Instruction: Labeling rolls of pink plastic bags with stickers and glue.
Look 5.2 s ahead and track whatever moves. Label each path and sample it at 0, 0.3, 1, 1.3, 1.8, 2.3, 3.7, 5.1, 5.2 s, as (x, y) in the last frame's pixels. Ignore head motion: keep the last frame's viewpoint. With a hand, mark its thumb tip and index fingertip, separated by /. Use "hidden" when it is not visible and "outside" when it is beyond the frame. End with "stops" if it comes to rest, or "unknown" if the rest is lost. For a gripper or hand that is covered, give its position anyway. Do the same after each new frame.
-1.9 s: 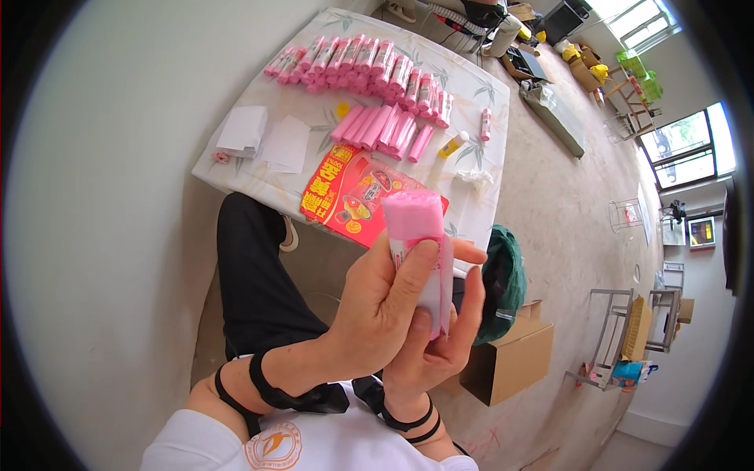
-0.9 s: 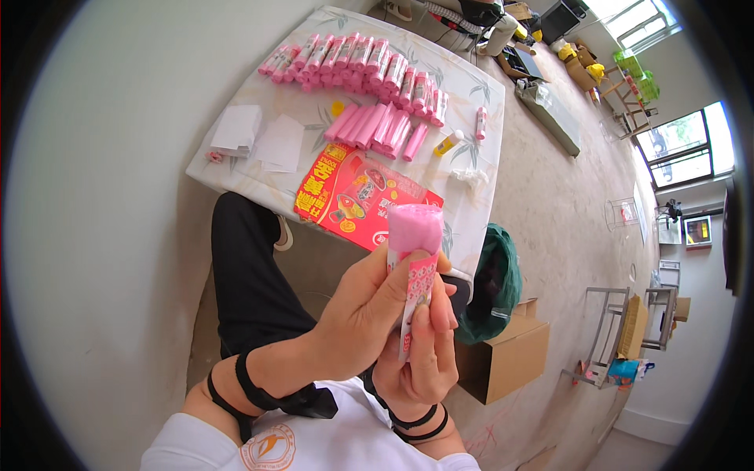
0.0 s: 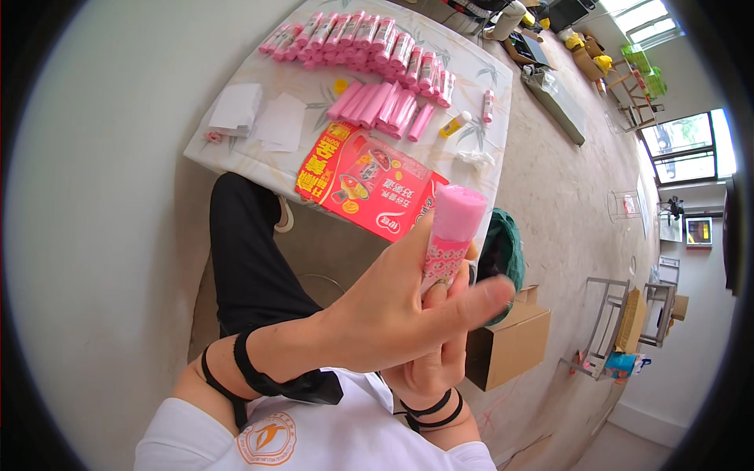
pink plastic bag roll with paper label: (445, 257) (455, 261) (470, 252) (493, 257) (485, 250) (478, 252) (415, 244) (401, 315) (402, 317)
left hand: (497, 289)/(471, 263) (478, 254)/(470, 265) (496, 220)/(489, 250) (522, 262)/(498, 251) (529, 292)/(511, 234) (496, 232)/(495, 260) (382, 182)/(444, 226) (394, 355)/(394, 346) (391, 356)/(391, 347)
right hand: (387, 322)/(417, 289) (392, 321)/(431, 294) (417, 307)/(459, 272) (440, 317)/(467, 286) (435, 313)/(460, 282) (420, 307)/(451, 271) (400, 300)/(399, 276) (394, 313)/(391, 297) (396, 314)/(393, 299)

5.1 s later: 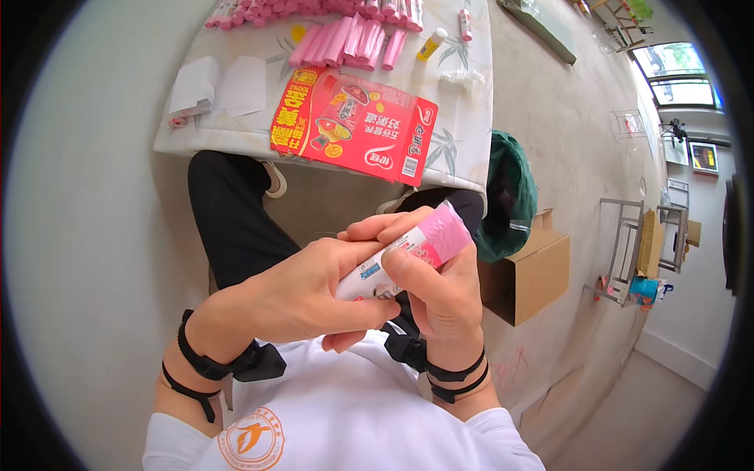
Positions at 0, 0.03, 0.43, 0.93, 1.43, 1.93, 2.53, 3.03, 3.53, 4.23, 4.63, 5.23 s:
pink plastic bag roll with paper label: (398, 259) (400, 261) (413, 267) (429, 246) (420, 243) (421, 251) (417, 248) (403, 250) (402, 251) (408, 249) (407, 270) (402, 284)
left hand: (398, 312)/(397, 300) (395, 313)/(394, 302) (397, 318)/(399, 304) (396, 287)/(393, 216) (399, 285)/(389, 208) (384, 273)/(383, 223) (381, 272)/(383, 215) (371, 269)/(357, 216) (375, 273)/(367, 219) (402, 281)/(395, 242) (414, 303)/(396, 253) (394, 314)/(389, 272)
right hand: (388, 259)/(382, 238) (391, 259)/(386, 241) (405, 247)/(395, 241) (503, 221)/(451, 211) (494, 219)/(427, 211) (460, 253)/(451, 224) (439, 254)/(444, 223) (399, 274)/(420, 222) (461, 245)/(427, 219) (445, 252)/(393, 193) (429, 265)/(387, 211) (439, 237)/(385, 247)

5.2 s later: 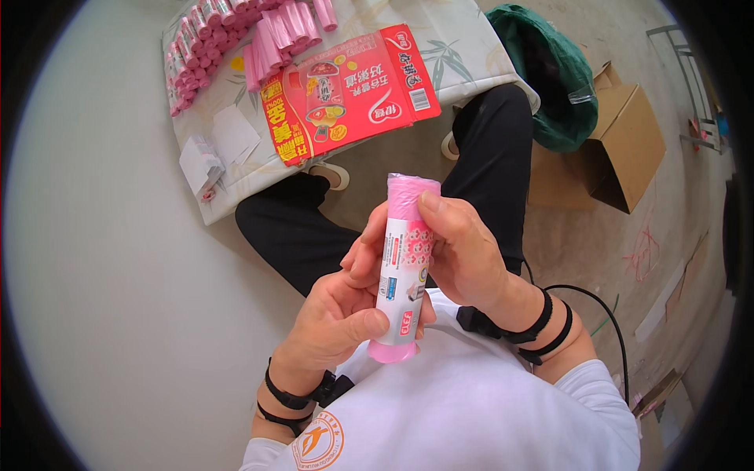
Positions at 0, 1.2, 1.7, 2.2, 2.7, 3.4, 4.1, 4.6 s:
pink plastic bag roll with paper label: (404, 268) (398, 265) (392, 282) (383, 245) (371, 199) (349, 238) (341, 247) (306, 201)
left hand: (382, 318)/(407, 248) (371, 293)/(411, 251) (348, 257)/(415, 292) (339, 222)/(406, 258) (360, 219)/(390, 202) (317, 217)/(373, 234) (317, 230)/(367, 233) (270, 204)/(305, 164)
right hand: (422, 194)/(369, 234) (413, 246)/(390, 181) (410, 255)/(394, 211) (395, 163)/(365, 160) (406, 101)/(350, 130) (332, 135)/(308, 167) (341, 137)/(299, 150) (339, 244)/(331, 197)

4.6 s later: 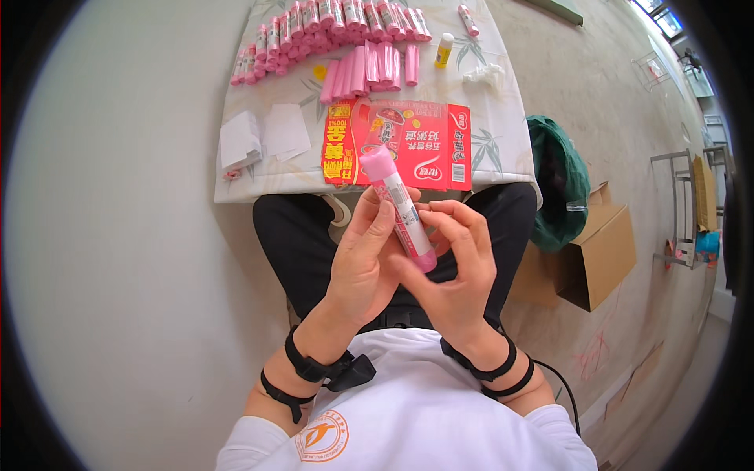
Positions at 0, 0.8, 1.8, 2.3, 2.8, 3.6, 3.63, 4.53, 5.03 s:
pink plastic bag roll with paper label: (399, 210) (396, 239) (404, 258) (394, 249) (386, 248) (398, 250) (399, 251) (398, 241) (393, 243)
left hand: (375, 198)/(406, 182) (386, 258)/(392, 187) (409, 279)/(406, 215) (394, 270)/(388, 213) (406, 272)/(383, 227) (416, 273)/(386, 232) (419, 273)/(390, 230) (410, 259)/(401, 215) (408, 262)/(393, 223)
right hand: (403, 255)/(425, 214) (420, 280)/(438, 240) (426, 285)/(450, 245) (432, 285)/(457, 244) (431, 270)/(444, 245) (441, 249)/(442, 234) (442, 248)/(442, 235) (443, 260)/(447, 234) (436, 260)/(440, 232)

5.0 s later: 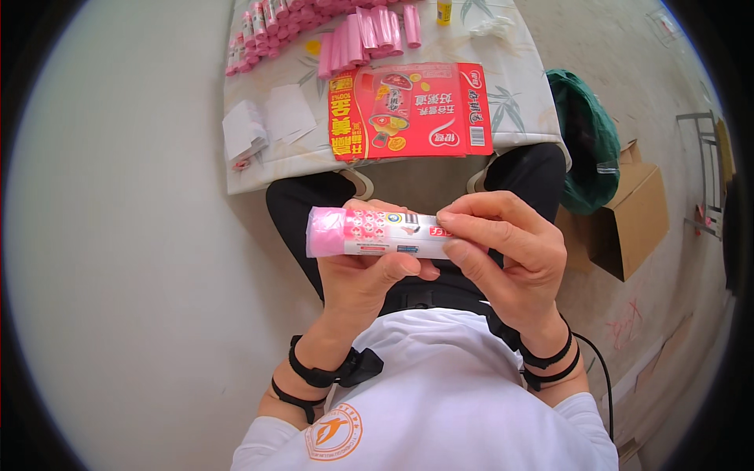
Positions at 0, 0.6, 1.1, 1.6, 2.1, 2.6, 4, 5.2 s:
pink plastic bag roll with paper label: (395, 234) (391, 237) (393, 240) (395, 240) (402, 243) (403, 246) (401, 234) (422, 195)
left hand: (412, 255)/(395, 208) (420, 258)/(390, 224) (421, 262)/(393, 224) (420, 256)/(397, 220) (426, 255)/(405, 221) (429, 257)/(411, 228) (418, 244)/(402, 209) (417, 180)/(424, 170)
right hand: (446, 250)/(447, 219) (452, 238)/(453, 218) (452, 253)/(460, 232) (450, 240)/(466, 225) (459, 229)/(469, 220) (463, 226)/(469, 217) (453, 233)/(436, 219) (445, 225)/(429, 215)

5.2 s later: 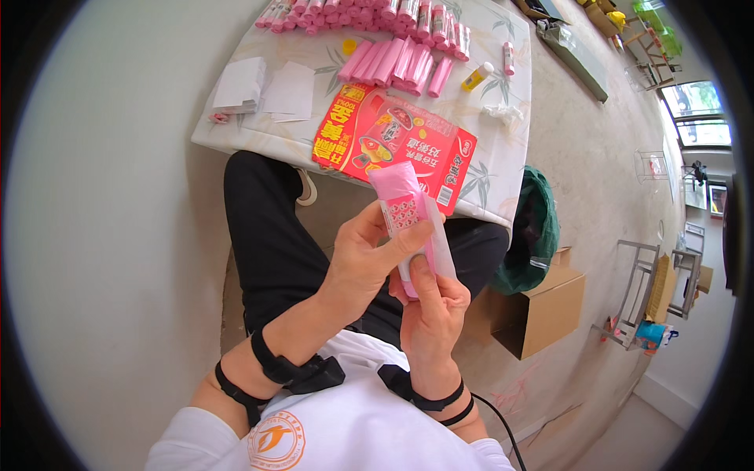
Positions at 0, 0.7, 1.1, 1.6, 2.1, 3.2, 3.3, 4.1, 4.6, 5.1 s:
pink plastic bag roll with paper label: (410, 230) (406, 225) (404, 262) (408, 270) (400, 284) (385, 307) (384, 306) (387, 286) (393, 280) (401, 281)
left hand: (418, 217)/(419, 210) (422, 217)/(426, 209) (394, 251)/(387, 227) (404, 269)/(402, 253) (393, 281)/(385, 266) (377, 309)/(382, 253) (376, 309)/(381, 251) (375, 291)/(368, 240) (374, 278)/(367, 233) (382, 299)/(385, 235)
right hand: (418, 262)/(404, 249) (426, 272)/(430, 235) (429, 277)/(435, 265) (434, 289)/(439, 259) (430, 285)/(432, 276) (416, 324)/(409, 305) (413, 322)/(408, 304) (398, 325)/(404, 287) (397, 316)/(415, 282) (411, 317)/(422, 283)

